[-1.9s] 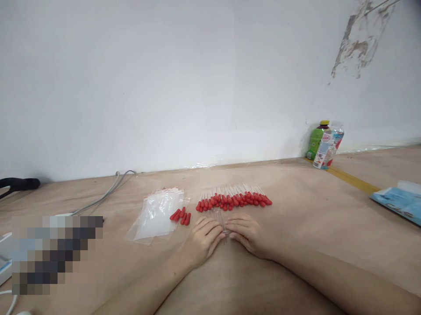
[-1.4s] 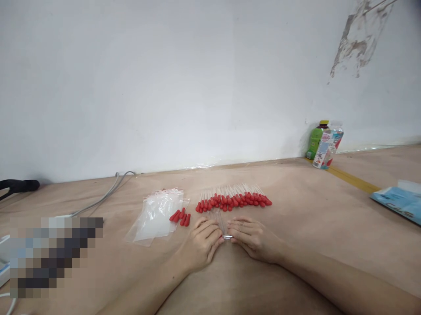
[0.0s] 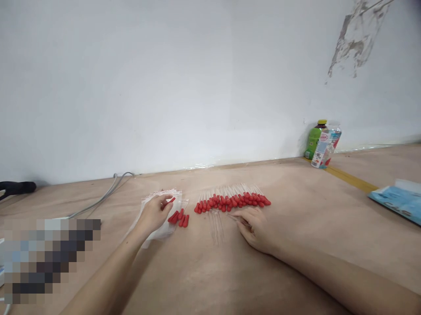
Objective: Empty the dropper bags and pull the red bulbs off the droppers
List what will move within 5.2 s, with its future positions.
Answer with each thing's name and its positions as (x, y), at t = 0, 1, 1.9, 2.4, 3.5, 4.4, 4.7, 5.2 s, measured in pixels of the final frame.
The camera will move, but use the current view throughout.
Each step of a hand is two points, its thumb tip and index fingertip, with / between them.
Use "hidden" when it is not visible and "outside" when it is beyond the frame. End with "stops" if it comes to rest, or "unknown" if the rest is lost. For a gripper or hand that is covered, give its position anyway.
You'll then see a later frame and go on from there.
red rubber bulb: (196, 209) (195, 210) (218, 229) (223, 233) (214, 236) (169, 214) hidden hidden
clear glass dropper tube: hidden (199, 197) (231, 228) (230, 232) (229, 234) (232, 221) hidden hidden
left hand: (172, 203)/(173, 199) (197, 210)/(191, 210) (215, 230)/(214, 230) (224, 233)/(226, 231) (213, 236)/(218, 236) (173, 207)/(171, 211) (182, 203)/(180, 205) (199, 207)/(198, 207)
right hand: (241, 221)/(233, 217) (220, 242)/(221, 228) (232, 229)/(225, 214) (229, 233)/(223, 231) (240, 232)/(230, 230) (236, 222)/(231, 224) (225, 235)/(225, 226) (221, 242)/(224, 227)

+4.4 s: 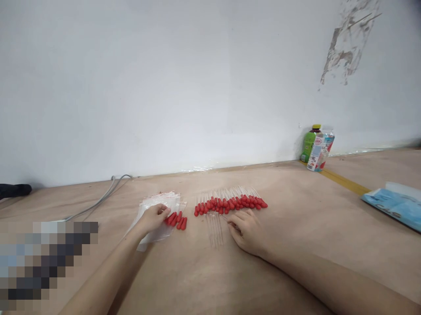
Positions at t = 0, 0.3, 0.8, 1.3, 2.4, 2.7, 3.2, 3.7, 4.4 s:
red rubber bulb: hidden hidden (198, 208) (194, 201) (216, 239) (220, 240) (217, 241) (198, 227) (168, 213)
clear glass dropper tube: hidden hidden (200, 197) (200, 192) (225, 239) (227, 239) (225, 241) (234, 224) (231, 225)
left hand: (171, 209)/(169, 214) (180, 205)/(178, 208) (197, 209)/(196, 210) (190, 204)/(191, 206) (219, 241)/(223, 235) (221, 241)/(223, 238) (218, 242)/(222, 243) (200, 226)/(202, 227) (174, 207)/(169, 213)
right hand: (233, 224)/(229, 226) (222, 237)/(223, 229) (218, 244)/(221, 230) (224, 237)/(222, 220) (226, 241)/(222, 235) (224, 241)/(219, 238) (231, 243)/(222, 240) (240, 228)/(233, 224) (237, 226)/(232, 228)

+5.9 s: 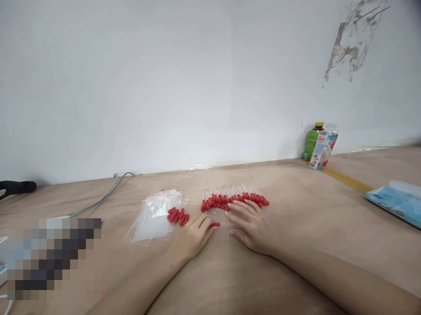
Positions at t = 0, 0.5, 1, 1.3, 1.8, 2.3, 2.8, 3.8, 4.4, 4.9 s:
red rubber bulb: (215, 225) (221, 230) (221, 232) (218, 234) (173, 195) (171, 211) hidden hidden hidden hidden
clear glass dropper tube: (228, 225) (229, 229) (229, 232) (229, 233) (234, 216) (233, 221) hidden hidden hidden hidden
red rubber bulb: hidden hidden hidden hidden hidden hidden (205, 205) (210, 220) (217, 231) (219, 235)
clear glass dropper tube: hidden hidden hidden hidden hidden hidden (207, 194) (226, 218) (227, 231) (227, 234)
left hand: (214, 226)/(213, 227) (222, 231)/(224, 228) (220, 232)/(225, 230) (218, 233)/(222, 232) (174, 198)/(178, 196) (176, 206)/(171, 208) (205, 203)/(200, 207) (203, 226)/(204, 227) (218, 233)/(221, 227) (220, 235)/(224, 232)
right hand: (233, 229)/(226, 215) (230, 234)/(223, 226) (230, 233)/(224, 231) (235, 234)/(226, 232) (242, 219)/(233, 214) (236, 223)/(234, 225) (227, 239)/(225, 221) (233, 229)/(234, 202) (228, 233)/(224, 228) (228, 236)/(222, 236)

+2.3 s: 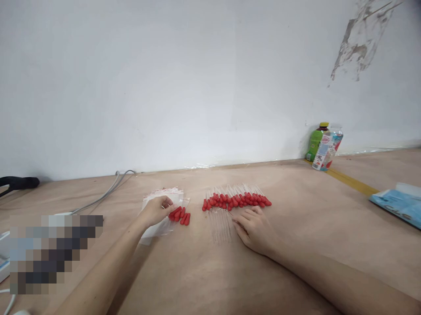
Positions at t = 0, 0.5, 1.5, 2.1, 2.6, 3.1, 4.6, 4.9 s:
red rubber bulb: hidden (207, 204) (211, 220) (218, 230) (220, 235) (219, 238) hidden hidden
clear glass dropper tube: hidden (208, 194) (227, 217) (228, 230) (228, 234) (229, 237) hidden hidden
left hand: (177, 204)/(172, 207) (206, 202)/(201, 206) (204, 225)/(205, 227) (219, 233)/(222, 227) (221, 235)/(225, 232) (217, 237)/(221, 235) (200, 205)/(197, 209) (199, 207)/(199, 207)
right hand: (237, 223)/(235, 225) (228, 239)/(227, 221) (234, 229)/(235, 202) (229, 233)/(225, 228) (229, 236)/(224, 235) (239, 234)/(229, 232) (231, 231)/(236, 230) (237, 220)/(235, 210)

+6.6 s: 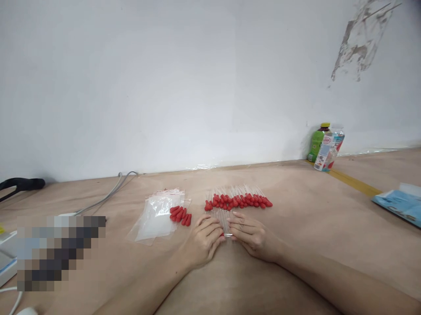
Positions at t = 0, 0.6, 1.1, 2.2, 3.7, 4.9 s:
red rubber bulb: (222, 234) (194, 210) (184, 211) hidden hidden hidden
clear glass dropper tube: (230, 234) (241, 213) (238, 215) hidden hidden hidden
red rubber bulb: hidden hidden (207, 207) (205, 206) (224, 235) (185, 206)
clear glass dropper tube: hidden hidden hidden (207, 195) (233, 236) (246, 216)
left hand: (223, 237)/(227, 234) (193, 214)/(197, 211) (188, 213)/(187, 216) (206, 202)/(201, 210) (224, 236)/(228, 235) (187, 207)/(189, 203)
right hand: (235, 238)/(228, 234) (250, 217)/(243, 211) (244, 217)/(240, 220) (231, 235)/(231, 226) (235, 235)/(233, 237) (251, 219)/(246, 220)

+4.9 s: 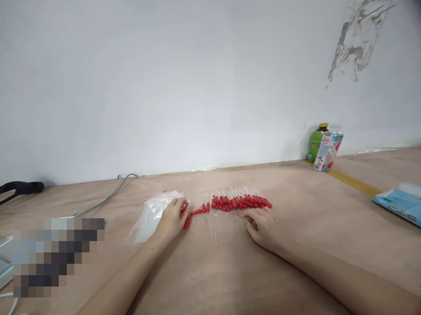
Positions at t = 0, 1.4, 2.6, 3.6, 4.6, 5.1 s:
red rubber bulb: (203, 208) (195, 206) (222, 236) (184, 201) hidden hidden
clear glass dropper tube: (203, 198) (201, 195) (231, 236) (243, 216) hidden hidden
red rubber bulb: (208, 207) (208, 207) (208, 207) (208, 207) (203, 204) (220, 232)
clear glass dropper tube: (209, 196) (209, 196) (209, 196) (209, 196) (207, 193) (232, 231)
left hand: (186, 210)/(188, 205) (198, 202)/(199, 206) (223, 237)/(227, 235) (188, 201)/(187, 197) (204, 197)/(199, 203) (218, 233)/(218, 232)
right hand: (250, 220)/(245, 221) (241, 221)/(239, 209) (232, 237)/(227, 236) (251, 220)/(246, 218) (240, 224)/(239, 218) (239, 232)/(233, 218)

